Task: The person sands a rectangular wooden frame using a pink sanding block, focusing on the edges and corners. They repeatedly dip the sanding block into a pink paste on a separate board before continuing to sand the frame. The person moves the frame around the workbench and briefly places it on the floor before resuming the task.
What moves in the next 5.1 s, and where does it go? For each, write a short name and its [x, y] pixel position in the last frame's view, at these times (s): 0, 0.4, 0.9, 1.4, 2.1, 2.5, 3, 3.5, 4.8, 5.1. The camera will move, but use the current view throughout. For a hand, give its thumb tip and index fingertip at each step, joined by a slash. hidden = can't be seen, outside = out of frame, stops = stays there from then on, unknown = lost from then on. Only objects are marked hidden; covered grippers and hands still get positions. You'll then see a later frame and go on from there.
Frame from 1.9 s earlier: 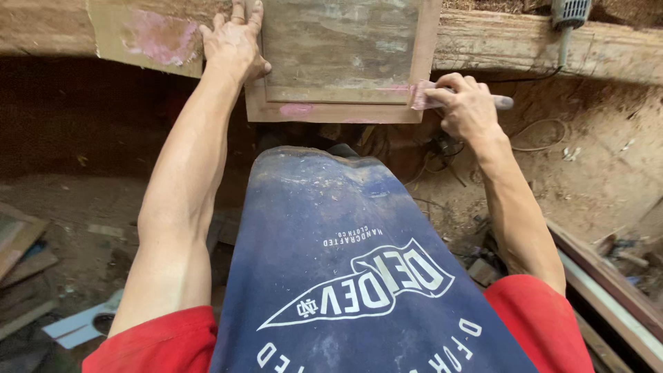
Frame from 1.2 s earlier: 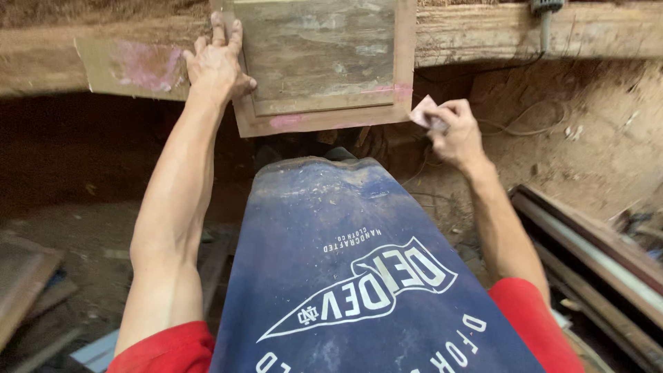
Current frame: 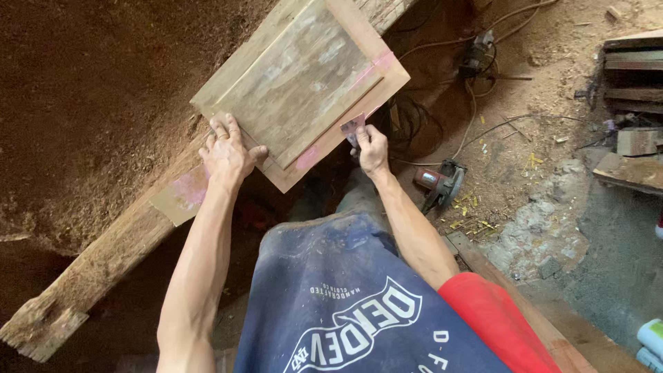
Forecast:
putty knife with pink-stained blade: [355, 134] [383, 147] [363, 139] [401, 70] [400, 81] [359, 117] [324, 142] [281, 179] [334, 160] [354, 155]
right hand: [359, 125]/[353, 136] [386, 148]/[380, 147] [363, 144]/[354, 124] [404, 87]/[395, 65] [405, 91]/[394, 80] [364, 122]/[354, 110] [327, 145]/[317, 137] [288, 188]/[274, 177] [339, 167]/[333, 147] [356, 172]/[355, 152]

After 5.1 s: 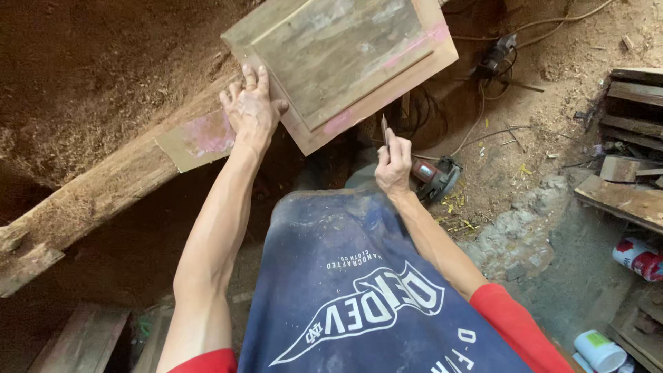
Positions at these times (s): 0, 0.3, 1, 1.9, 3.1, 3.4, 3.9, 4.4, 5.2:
putty knife with pink-stained blade: [386, 133] [369, 134] [345, 151] [333, 122] [213, 148] [227, 136] [234, 136] [387, 117] [406, 117]
small board with pink paste: [198, 140] [198, 140] [198, 140] [198, 140] [203, 139] [203, 137] [211, 131] [200, 139] [200, 139]
left hand: [288, 110]/[262, 67] [287, 109]/[260, 67] [289, 109]/[261, 64] [271, 95]/[263, 87] [186, 157]/[190, 164] [180, 156]/[184, 166] [182, 154]/[182, 165] [264, 95]/[224, 69] [291, 97]/[247, 58]
right hand: [384, 150]/[389, 129] [374, 146]/[371, 129] [350, 162]/[347, 143] [334, 135]/[333, 116] [217, 141]/[215, 144] [234, 133]/[230, 139] [244, 137]/[238, 133] [384, 129]/[389, 109] [398, 124]/[408, 109]

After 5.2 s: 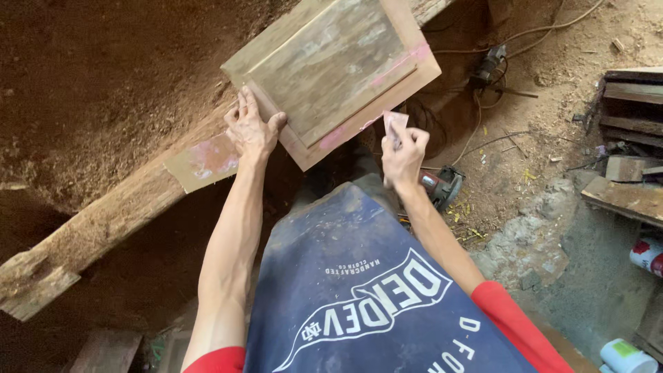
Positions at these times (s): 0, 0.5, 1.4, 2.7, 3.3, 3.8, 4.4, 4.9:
rectangular wooden panel: [331, 70] [331, 70] [331, 70] [331, 70] [331, 70] [329, 59] [326, 68] [256, 297]
putty knife with pink-stained blade: [395, 132] [342, 149] [294, 163] outside outside outside outside [289, 88]
left hand: [286, 120]/[244, 88] [287, 120]/[244, 87] [289, 119]/[246, 86] [288, 121]/[257, 102] [287, 129]/[263, 109] [279, 115]/[276, 137] [263, 95]/[264, 111] [260, 317]/[261, 321]
right hand: [388, 139]/[396, 125] [342, 163]/[337, 147] [296, 172]/[292, 149] outside outside outside outside [285, 114]/[285, 104]

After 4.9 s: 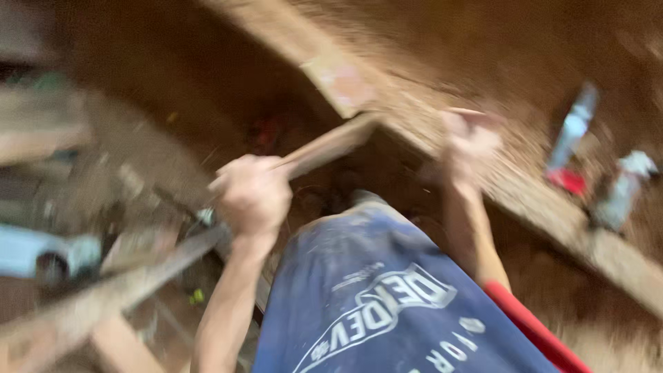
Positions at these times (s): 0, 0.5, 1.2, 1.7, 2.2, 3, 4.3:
rectangular wooden panel: [311, 155] [273, 170] [245, 191] [165, 187] [72, 198] [110, 221] hidden
putty knife with pink-stained blade: [471, 122] [344, 132] [359, 108] [215, 149] [96, 173] [109, 223] hidden
small board with pink paste: [339, 81] [330, 86] [316, 94] outside outside hidden hidden
left hand: [281, 168]/[279, 170] [223, 190]/[218, 204] [233, 207]/[232, 216] [169, 195]/[165, 203] [111, 213]/[103, 212] [142, 235]/[144, 241] [183, 278]/[190, 278]
right hand: [453, 125]/[449, 124] [343, 108]/[351, 111] [339, 102]/[346, 94] [192, 150]/[206, 154] [84, 184]/[100, 182] [109, 224]/[115, 216] outside

